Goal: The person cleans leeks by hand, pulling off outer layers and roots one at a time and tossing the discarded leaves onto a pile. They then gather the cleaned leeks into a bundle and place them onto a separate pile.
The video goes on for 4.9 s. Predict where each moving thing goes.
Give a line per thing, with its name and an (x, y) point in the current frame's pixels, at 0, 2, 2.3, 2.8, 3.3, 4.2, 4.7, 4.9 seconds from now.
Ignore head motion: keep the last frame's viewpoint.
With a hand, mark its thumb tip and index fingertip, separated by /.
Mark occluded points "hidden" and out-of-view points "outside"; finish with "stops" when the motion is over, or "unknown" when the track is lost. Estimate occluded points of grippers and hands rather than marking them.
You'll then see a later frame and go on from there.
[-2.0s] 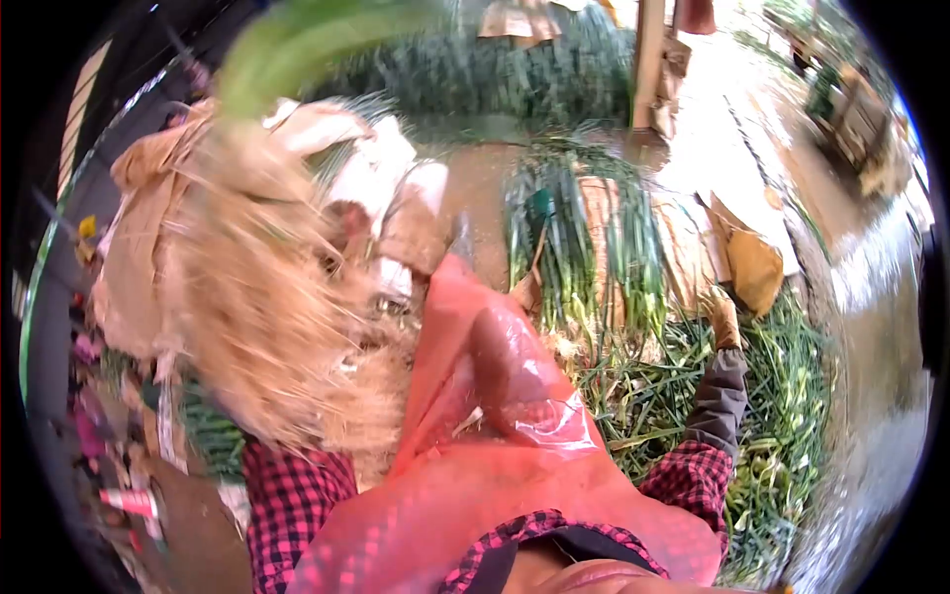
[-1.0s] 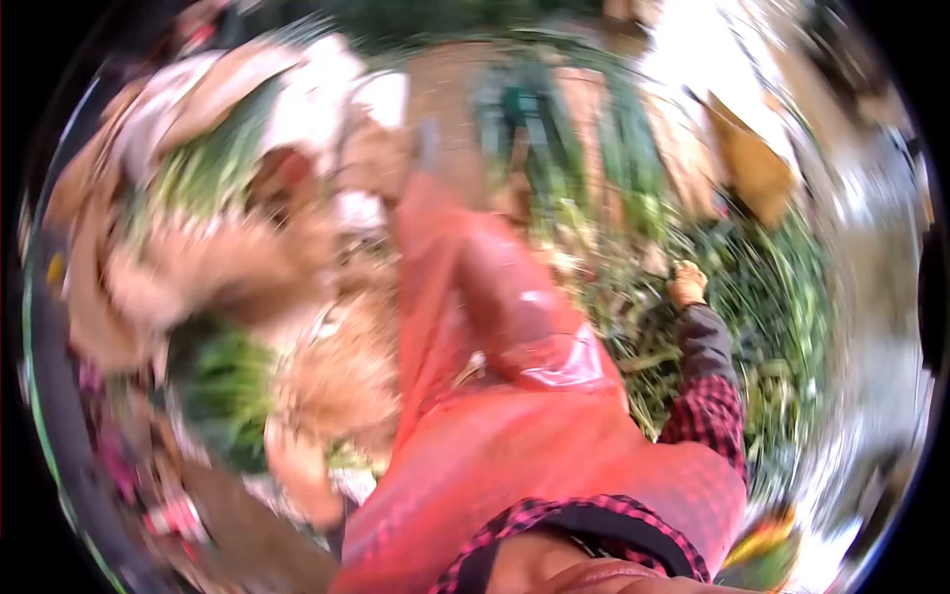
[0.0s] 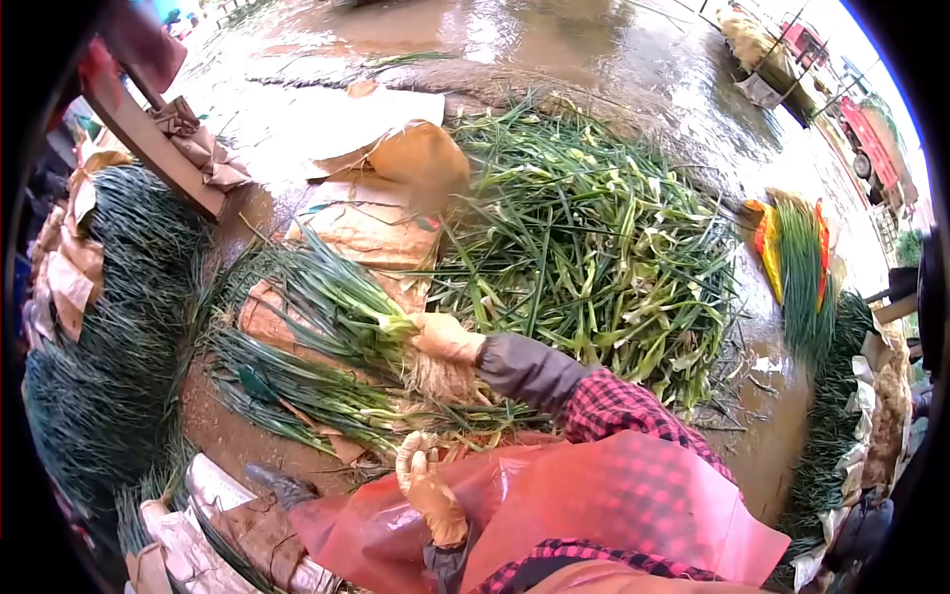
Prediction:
bunch of untrimmed leeks: (364, 312) (382, 339) stops
handful of peeled leeks: hidden (419, 458) (434, 462) (425, 471) (430, 453) (396, 460) (400, 466) (400, 491)
left hand: (421, 453)/(413, 439) (449, 471)/(447, 473) (455, 479)/(457, 486) (455, 483)/(457, 496) (440, 466)/(456, 446) (448, 466)/(444, 453) (451, 492)/(459, 480) (446, 512)/(454, 506)
right hand: (410, 337)/(410, 330) (459, 432)/(457, 433) (445, 457)/(417, 454) (468, 383)/(464, 379) (451, 483)/(448, 479) (492, 347)/(491, 337) (398, 452)/(398, 455) (413, 351)/(412, 354)

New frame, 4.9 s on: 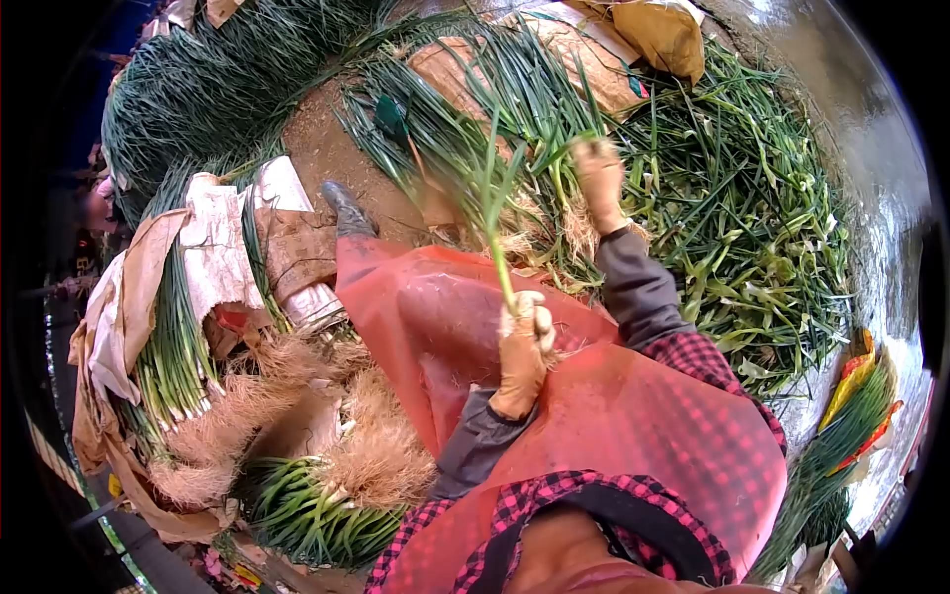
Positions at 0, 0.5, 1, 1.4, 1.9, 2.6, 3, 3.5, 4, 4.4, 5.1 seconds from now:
handful of peeled leeks: (494, 245) (448, 218) (525, 229) (532, 227) (551, 236) (565, 238) (546, 238) stops
left hand: (518, 296)/(529, 297) (484, 246)/(493, 239) (569, 277)/(568, 266) (580, 292)/(568, 272) (573, 285)/(565, 275) (572, 283)/(571, 274) (562, 279)/(562, 263) (550, 275)/(562, 260) (552, 276)/(566, 269) (569, 312)/(575, 295) (571, 292)/(573, 274)
right hand: (591, 146)/(588, 149) (599, 197)/(605, 196) (599, 224)/(592, 229) (575, 230)/(574, 225) (580, 231)/(590, 232) (640, 241)/(631, 248) (554, 258)/(543, 249) (561, 244)/(557, 243) (582, 286)/(568, 266) (565, 235)/(540, 231) (752, 220)/(735, 217)

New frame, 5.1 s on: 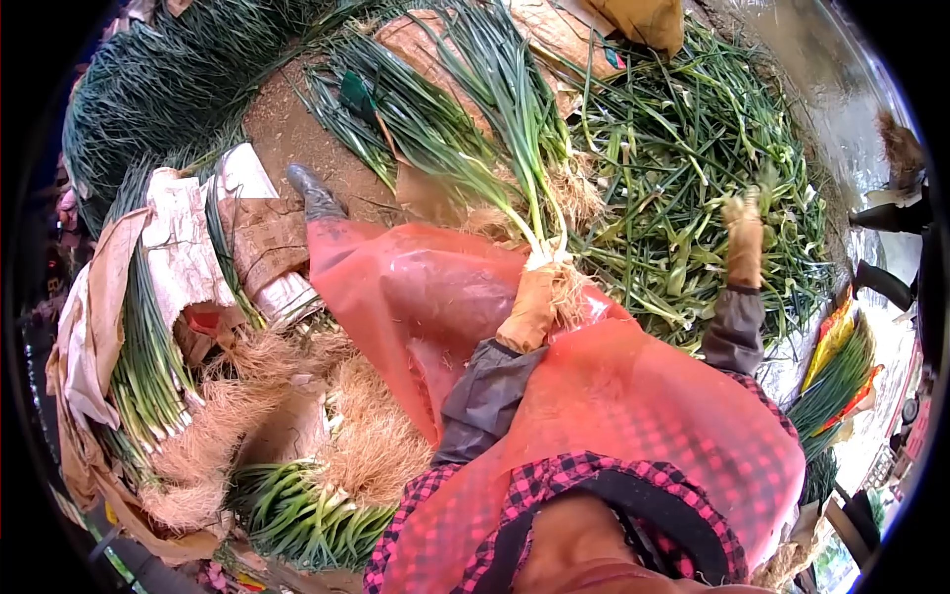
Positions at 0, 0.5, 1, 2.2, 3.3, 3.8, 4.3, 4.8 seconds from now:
handful of peeled leeks: (531, 211) (506, 201) (464, 199) (512, 208) (506, 213) (512, 222) stops
left hand: (562, 262)/(562, 244) (540, 239)/(556, 230) (509, 222)/(516, 211) (547, 247)/(555, 236) (537, 235)/(544, 226) (560, 245)/(554, 237) (547, 251)/(558, 242) (552, 251)/(548, 238)
right hand: (740, 189)/(721, 186) (543, 174)/(538, 173) (604, 165)/(599, 155) (559, 176)/(539, 185) (589, 171)/(594, 168) (566, 225)/(571, 224) (567, 204)/(555, 203) (542, 219)/(538, 224)

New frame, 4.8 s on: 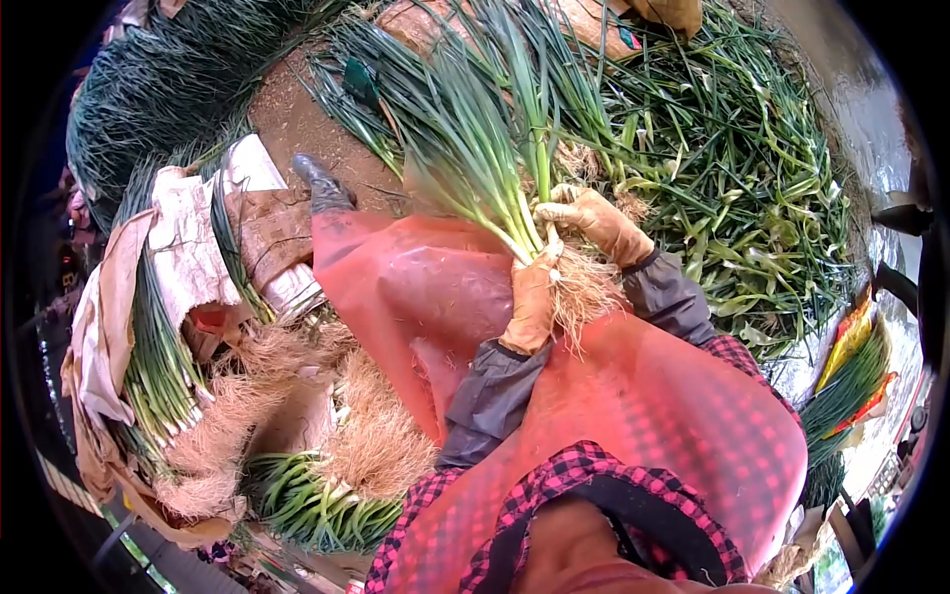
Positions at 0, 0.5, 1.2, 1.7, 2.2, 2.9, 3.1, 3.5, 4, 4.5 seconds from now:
handful of peeled leeks: (512, 220) (517, 205) (510, 208) (517, 218) (526, 215) (313, 239) (333, 164) (546, 215) (537, 224) (534, 216)
left hand: (557, 248)/(554, 234) (550, 240)/(560, 232) (550, 249)/(557, 244) (554, 242)/(567, 245) (557, 242)/(565, 240) (412, 244)/(418, 216) (406, 196)/(408, 172) (588, 251)/(595, 246) (576, 251)/(583, 244) (567, 248)/(573, 241)
right hand: (546, 215)/(543, 219) (572, 184)/(559, 190) (634, 196)/(619, 196) (555, 235)/(553, 233) (592, 204)/(594, 187) (664, 84)/(665, 88) (612, 150)/(618, 143) (603, 175)/(589, 176) (720, 182)/(737, 165) (599, 273)/(596, 276)

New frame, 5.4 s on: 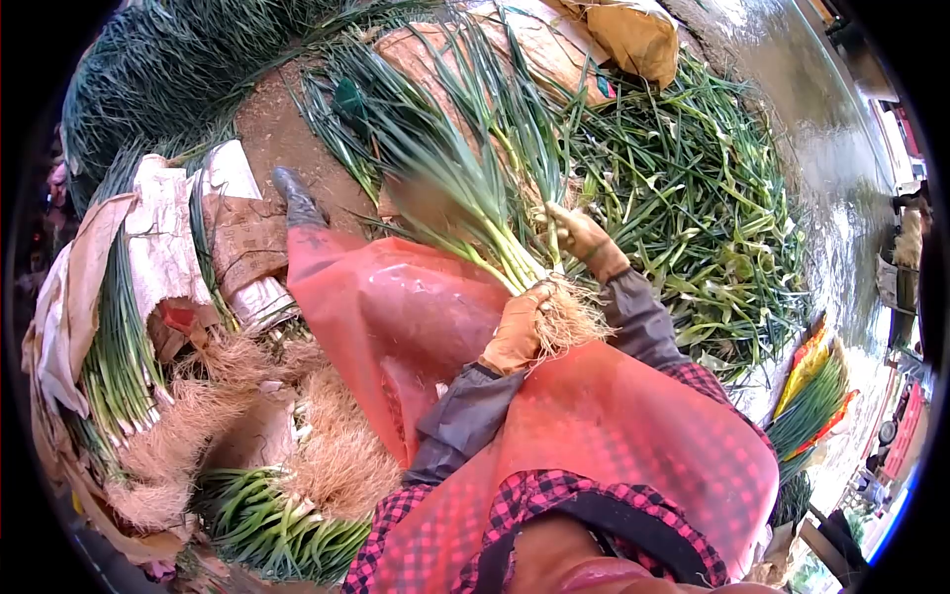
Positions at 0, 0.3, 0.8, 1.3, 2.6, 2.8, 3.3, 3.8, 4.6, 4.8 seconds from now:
handful of peeled leeks: (502, 249) (496, 249) (501, 250) (511, 253) (500, 234) (429, 223) (460, 234) (490, 249) stops
left hand: (543, 286)/(556, 281) (530, 272)/(543, 271) (542, 287)/(550, 287) (537, 280)/(552, 273) (515, 262)/(532, 253) (458, 253)/(461, 224) (511, 260)/(521, 250) (530, 271)/(537, 266) (522, 276)/(538, 264) (533, 286)/(544, 275)
right hand: (554, 216)/(539, 213) (626, 245)/(615, 257) (539, 224)/(551, 236) (566, 246)/(542, 244) (662, 187)/(653, 177) (617, 172)/(616, 163) (537, 167)/(543, 176) (603, 216)/(597, 209) (583, 215)/(566, 211) (569, 188)/(552, 194)

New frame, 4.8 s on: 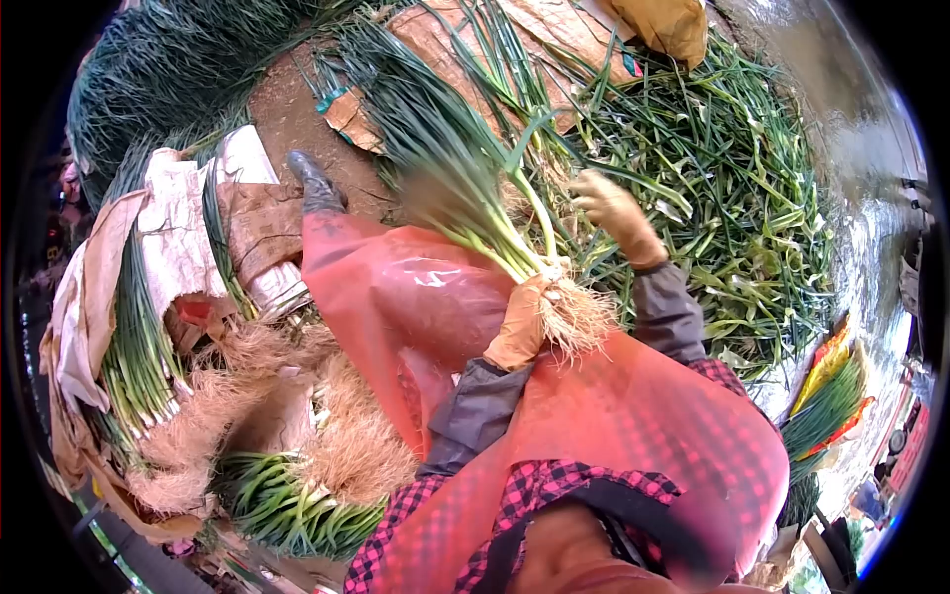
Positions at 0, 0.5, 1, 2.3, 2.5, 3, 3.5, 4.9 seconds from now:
handful of peeled leeks: (505, 241) (504, 240) (471, 228) (506, 242) (490, 245) (400, 218) (522, 235) (320, 254)
left hand: (552, 278)/(564, 267) (556, 281)/(560, 272) (500, 261)/(532, 249) (538, 268)/(555, 260) (515, 271)/(536, 262) (447, 253)/(467, 218) (561, 265)/(574, 262) (476, 266)/(501, 250)
right hand: (592, 175)/(575, 179) (507, 167)/(515, 164) (533, 132)/(542, 130) (599, 212)/(598, 190) (539, 245)/(534, 251) (542, 144)/(549, 140) (573, 227)/(566, 228) (633, 169)/(621, 154)

